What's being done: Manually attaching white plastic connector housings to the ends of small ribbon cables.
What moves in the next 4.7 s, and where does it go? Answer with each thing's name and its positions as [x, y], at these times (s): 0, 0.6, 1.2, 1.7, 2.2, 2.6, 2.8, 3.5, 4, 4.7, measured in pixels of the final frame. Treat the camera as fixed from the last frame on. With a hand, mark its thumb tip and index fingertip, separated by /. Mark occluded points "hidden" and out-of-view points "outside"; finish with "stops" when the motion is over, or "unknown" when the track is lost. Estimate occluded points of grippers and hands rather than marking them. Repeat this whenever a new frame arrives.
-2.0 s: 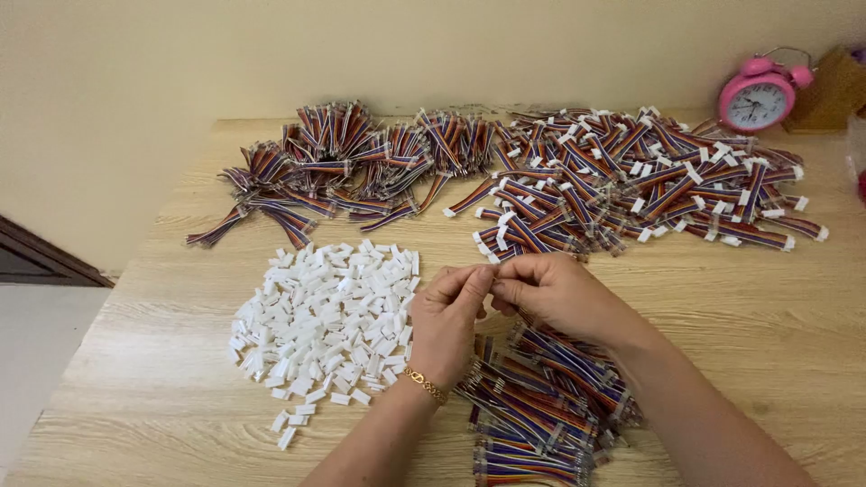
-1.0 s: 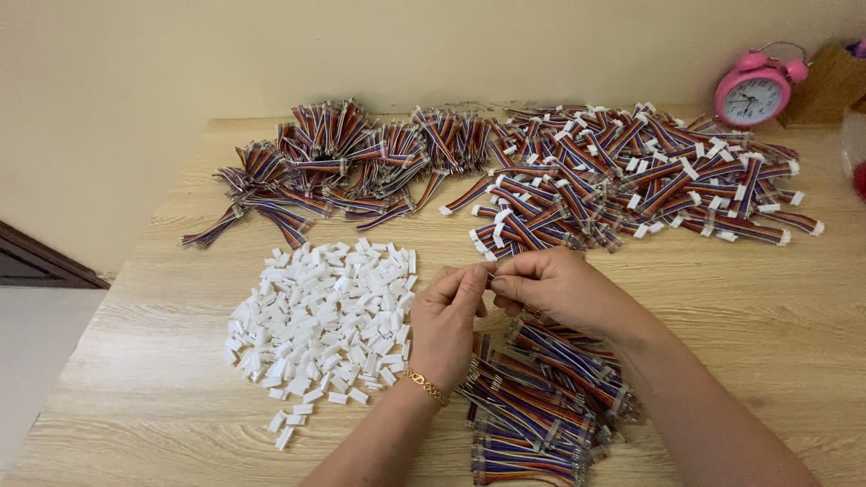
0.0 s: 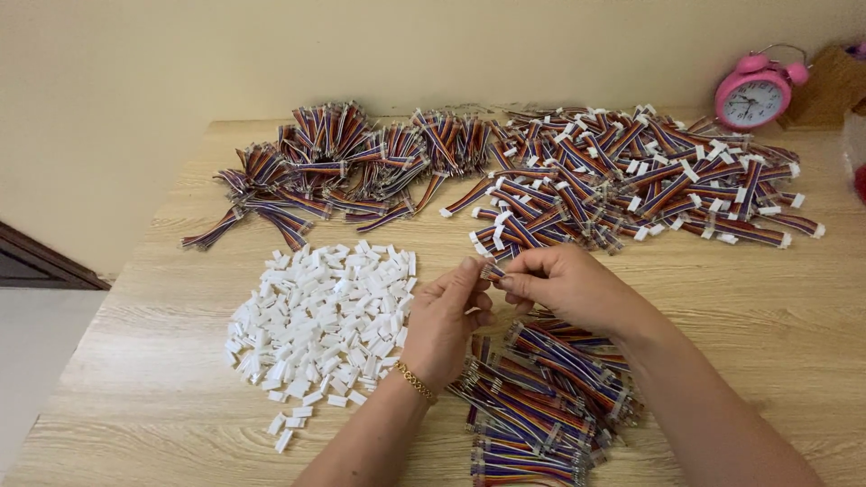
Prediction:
multicolored ribbon cable: [495, 273] [495, 282] [496, 272] [510, 276] [508, 279] [503, 287] [501, 289] [495, 292] stops
white plastic connector housing: hidden hidden hidden hidden [426, 308] [476, 280] [476, 281] [477, 287] stops
left hand: [472, 261]/[491, 264] [481, 272]/[492, 272] [489, 270]/[490, 270] [427, 314]/[428, 295] [431, 318]/[428, 300] [478, 289]/[475, 262] [473, 289]/[474, 263] [474, 291]/[477, 270] stops
right hand: [509, 284]/[502, 289] [508, 293]/[498, 297] [505, 282]/[496, 288] [517, 283]/[511, 290] [515, 287]/[512, 294] [515, 295]/[513, 306] [511, 294]/[512, 308] [511, 305]/[507, 315] [511, 303]/[509, 314] [511, 300]/[513, 319]

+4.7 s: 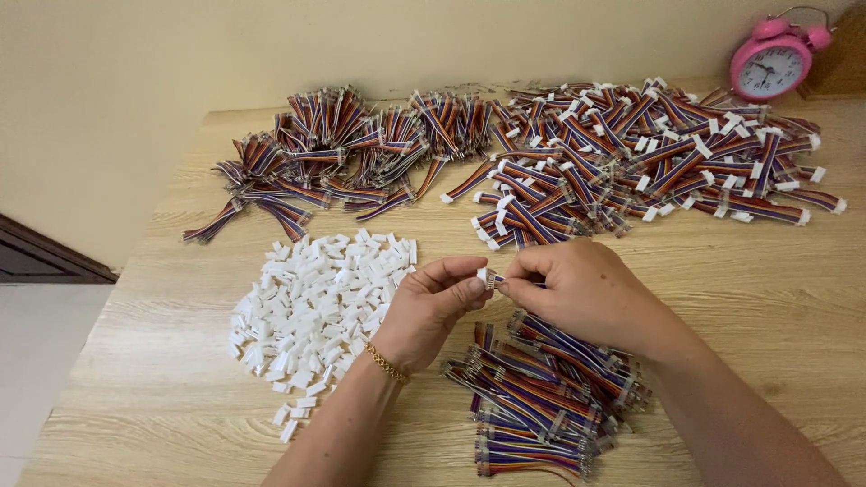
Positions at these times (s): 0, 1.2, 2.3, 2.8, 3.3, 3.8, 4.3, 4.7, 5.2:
white plastic connector housing: [482, 276] [488, 280] stops
left hand: [482, 281]/[484, 259] [486, 290]/[491, 276] [491, 288]/[497, 278] [496, 290]/[499, 274] [495, 294]/[500, 280] [491, 289]/[494, 275] [496, 298]/[497, 283] stops
right hand: [513, 286]/[516, 305] [519, 288]/[518, 305] [525, 287]/[534, 307] [524, 282]/[528, 299] [531, 286]/[530, 305] [525, 286]/[523, 306] [526, 286]/[529, 304] [523, 292]/[530, 309] [514, 287]/[516, 303]

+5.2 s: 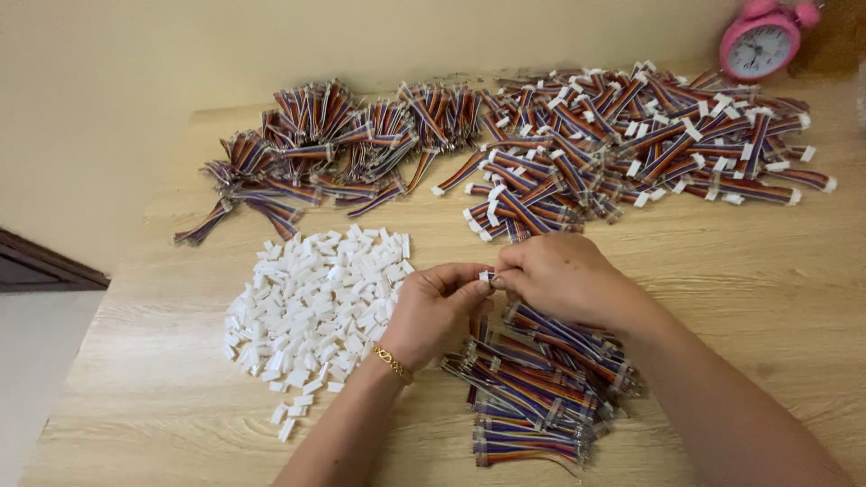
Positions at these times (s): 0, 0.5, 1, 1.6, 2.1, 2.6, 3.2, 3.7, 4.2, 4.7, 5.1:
multicolored ribbon cable: hidden [644, 327] [659, 291] [522, 289] [506, 271] [499, 272] [501, 277] [501, 271] [496, 291] stops
left hand: [488, 290]/[486, 273] [481, 278]/[482, 244] [486, 285]/[491, 255] [515, 297]/[514, 285] [508, 296]/[515, 291] [502, 285]/[509, 279] [509, 296]/[507, 291] [485, 290]/[487, 291] [490, 298]/[493, 299] [482, 300]/[484, 299] [482, 300]/[485, 297]
right hand: [505, 278]/[508, 294] [597, 250]/[589, 249] [680, 313]/[673, 311] [534, 289]/[524, 287] [512, 273]/[500, 266] [502, 254]/[500, 265] [506, 256]/[497, 263] [525, 243]/[521, 247] [495, 292]/[514, 295] [510, 291]/[524, 288] [504, 284]/[517, 294]

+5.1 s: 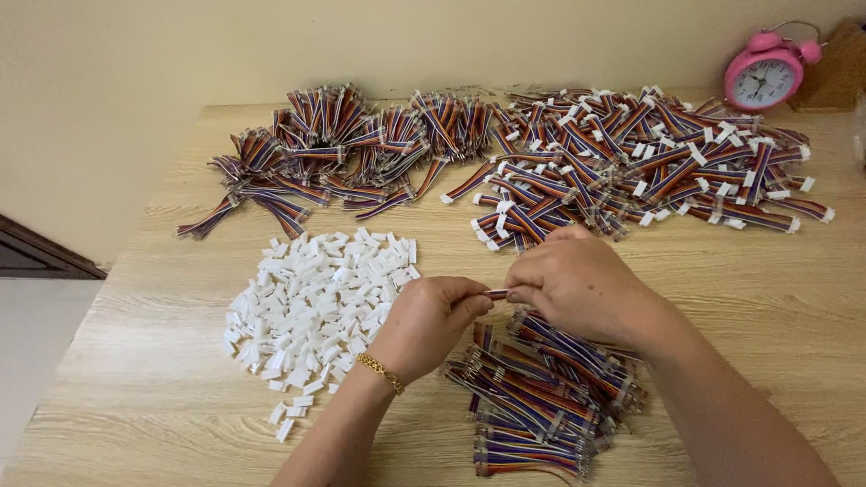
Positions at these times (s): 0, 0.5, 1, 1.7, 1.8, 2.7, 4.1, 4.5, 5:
multicolored ribbon cable: [497, 294] [497, 298] [500, 304] [499, 297] [498, 299] [515, 284] stops
left hand: [485, 305]/[488, 302] [487, 310]/[490, 299] [487, 309]/[488, 314] [489, 307]/[482, 309] [487, 310]/[484, 310] [460, 300]/[460, 286] [481, 282]/[489, 260] stops
right hand: [508, 289]/[520, 300] [510, 293]/[510, 302] [515, 300]/[518, 310] [514, 304]/[506, 308] [513, 303]/[503, 304] [529, 292]/[520, 301] stops

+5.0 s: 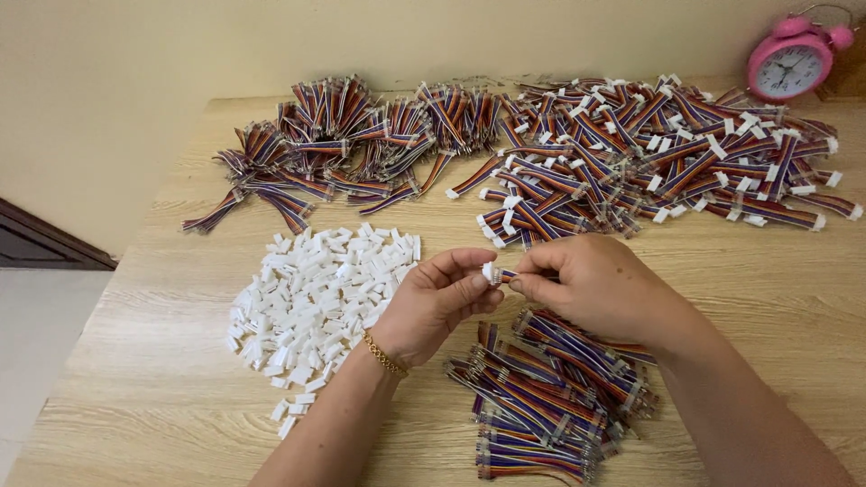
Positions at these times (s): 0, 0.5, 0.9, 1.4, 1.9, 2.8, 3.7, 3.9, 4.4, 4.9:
left hand: [482, 278]/[491, 254] [485, 280]/[490, 257] [487, 279]/[490, 256] [486, 278]/[489, 255] [491, 283]/[493, 258] [490, 283]/[498, 271] stops

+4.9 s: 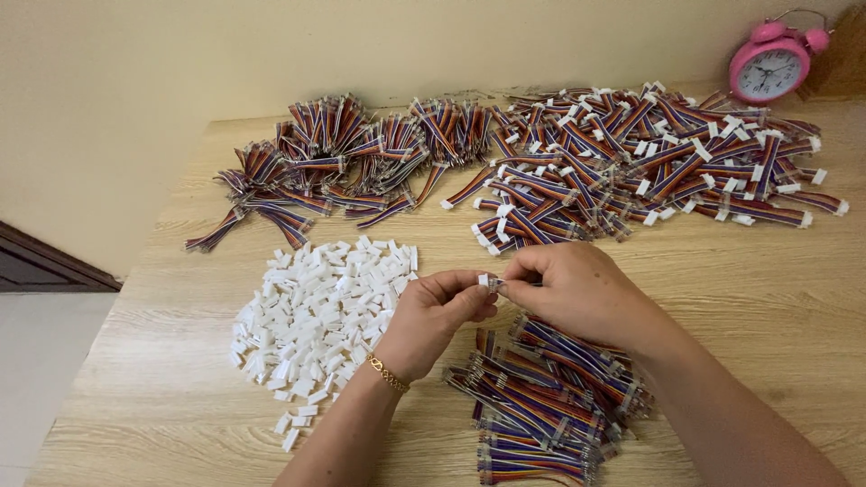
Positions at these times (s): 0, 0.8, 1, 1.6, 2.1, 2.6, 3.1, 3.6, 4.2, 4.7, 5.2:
left hand: [484, 291]/[492, 278] [484, 293]/[492, 280] [484, 294]/[492, 280] [487, 295]/[498, 280] [492, 297]/[499, 280] [486, 293]/[495, 275] [490, 292]/[492, 271] [498, 303]/[500, 279] [480, 289]/[486, 275] stops
right hand: [510, 290]/[503, 295] [510, 291]/[508, 304] [515, 290]/[511, 301] [521, 290]/[521, 302] [520, 283]/[530, 297] [518, 284]/[529, 301] [517, 290]/[523, 307] [523, 288]/[525, 303] [504, 300]/[498, 281] [500, 287]/[506, 291] [497, 285]/[503, 287]

